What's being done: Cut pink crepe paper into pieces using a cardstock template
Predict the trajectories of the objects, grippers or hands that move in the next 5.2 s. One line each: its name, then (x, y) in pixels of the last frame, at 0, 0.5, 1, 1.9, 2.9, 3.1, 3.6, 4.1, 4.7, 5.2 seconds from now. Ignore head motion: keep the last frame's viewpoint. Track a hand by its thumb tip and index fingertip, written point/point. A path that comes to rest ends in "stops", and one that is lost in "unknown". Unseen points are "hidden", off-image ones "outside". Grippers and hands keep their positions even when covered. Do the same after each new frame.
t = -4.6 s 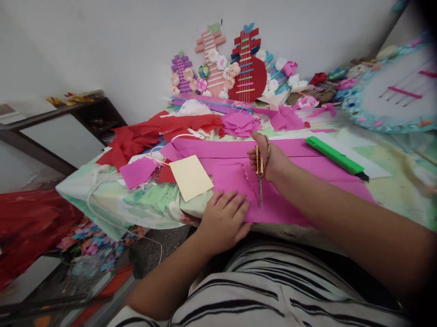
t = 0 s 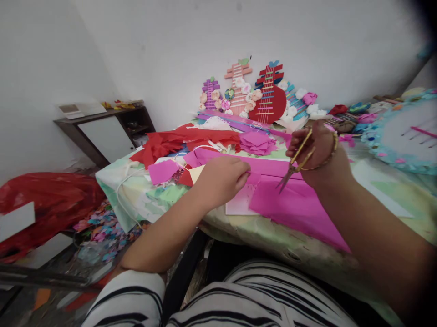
gold-handled scissors: (294, 167) (300, 205) (311, 268) (307, 243) (278, 234) (274, 229) (269, 229) (270, 232) (271, 228) (273, 232)
large pink crepe paper sheet: (283, 196) (294, 197) (294, 197) (294, 197) (291, 198) stops
left hand: (248, 174)/(246, 175) (277, 272)/(268, 274) (307, 237)/(346, 281) (284, 225)/(263, 193) (241, 222)/(249, 214) (240, 221)/(248, 213) (241, 222)/(247, 214) stops

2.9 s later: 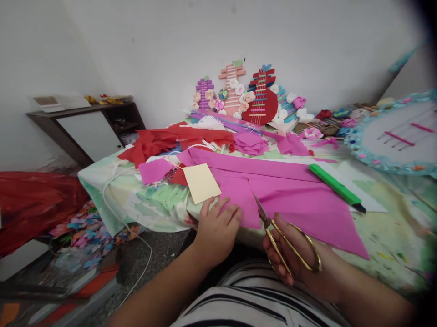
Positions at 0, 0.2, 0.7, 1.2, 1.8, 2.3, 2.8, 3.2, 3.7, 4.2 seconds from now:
gold-handled scissors: (272, 231) (268, 226) (263, 226) (264, 229) (265, 225) (267, 229) (269, 222) (317, 208) (266, 175) (291, 167)
left hand: (236, 221)/(244, 212) (235, 220)/(242, 212) (236, 221)/(242, 213) (236, 221)/(243, 214) (237, 223)/(243, 216) (237, 224)/(242, 216) (235, 217)/(241, 210) (237, 162)/(239, 165) (238, 154)/(236, 161) (237, 153)/(235, 159)
right hand: (274, 214)/(268, 245) (268, 212)/(261, 239) (260, 214)/(254, 236) (259, 215)/(255, 237) (257, 216)/(255, 238) (262, 214)/(256, 239) (266, 207)/(261, 232) (299, 216)/(314, 234) (257, 183)/(266, 182) (286, 161)/(284, 183)

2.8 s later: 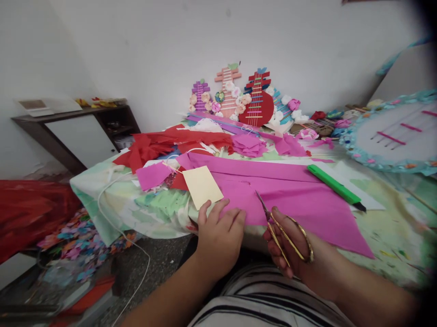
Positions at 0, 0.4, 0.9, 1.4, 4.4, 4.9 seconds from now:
gold-handled scissors: (274, 225) (324, 210) (267, 177) (293, 168) hidden hidden
left hand: (239, 222)/(245, 214) (239, 165)/(241, 168) (238, 157)/(237, 164) (238, 156)/(236, 162) (241, 159)/(240, 164) (242, 158)/(241, 164)
right hand: (271, 210)/(267, 237) (306, 219)/(321, 237) (259, 186)/(268, 184) (288, 163)/(287, 185) unknown

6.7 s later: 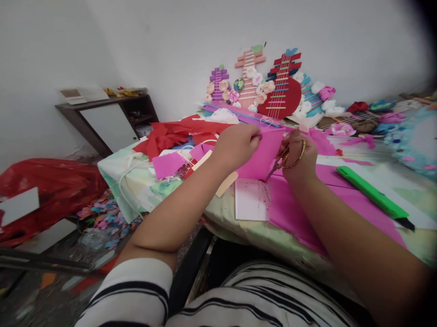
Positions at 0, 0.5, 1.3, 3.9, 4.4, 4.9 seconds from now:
gold-handled scissors: (280, 161) (281, 160) (282, 158) hidden hidden (336, 208)
large pink crepe paper sheet: (291, 200) (289, 199) (290, 200) (298, 197) (308, 202) (316, 206)
left hand: (256, 137)/(256, 143) (256, 138)/(257, 144) (256, 131)/(255, 136) (218, 202)/(216, 203) (245, 228)/(249, 224) (259, 158)/(257, 159)

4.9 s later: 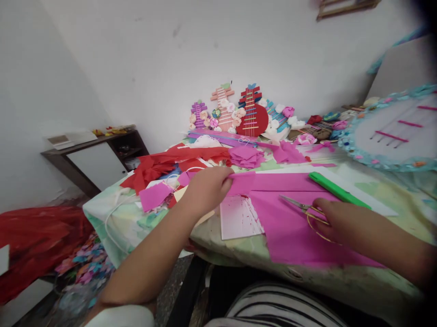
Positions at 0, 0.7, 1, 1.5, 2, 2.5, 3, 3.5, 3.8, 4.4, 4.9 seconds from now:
gold-handled scissors: (307, 211) (264, 193) (262, 193) (259, 193) (255, 193) (253, 192) (256, 195) (245, 194) stops
large pink crepe paper sheet: (287, 213) (291, 221) (290, 222) (289, 222) stops
left hand: (229, 179)/(231, 179) (228, 155)/(226, 159) (229, 155)/(227, 160) (228, 156)/(226, 161) (230, 153)/(229, 157) (228, 153)/(227, 158) stops
right hand: (311, 218)/(316, 218) (269, 207)/(273, 195) (268, 205)/(271, 194) (267, 200)/(271, 196) (263, 198)/(268, 197) (256, 202)/(263, 194) (259, 204)/(267, 196) (248, 202)/(254, 195) (249, 199)/(254, 196) (253, 199)/(257, 198) (241, 187)/(259, 211)

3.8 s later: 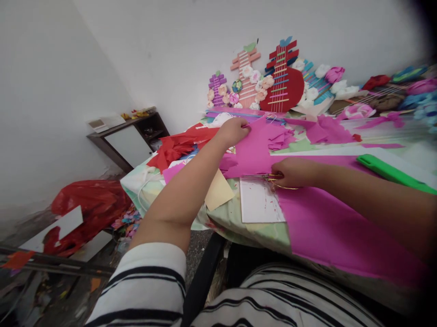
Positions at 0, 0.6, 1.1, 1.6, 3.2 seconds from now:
gold-handled scissors: (270, 177) (273, 178) (273, 179) (271, 162) hidden
large pink crepe paper sheet: (320, 209) (320, 210) (320, 209) (319, 205) (305, 195)
left hand: (248, 129)/(247, 134) (248, 128)/(246, 134) (250, 129)/(248, 134) (240, 170)/(233, 173) (236, 190)/(239, 192)
right hand: (275, 183)/(280, 181) (280, 183)/(284, 183) (269, 170)/(289, 198) (264, 163)/(280, 179) unknown

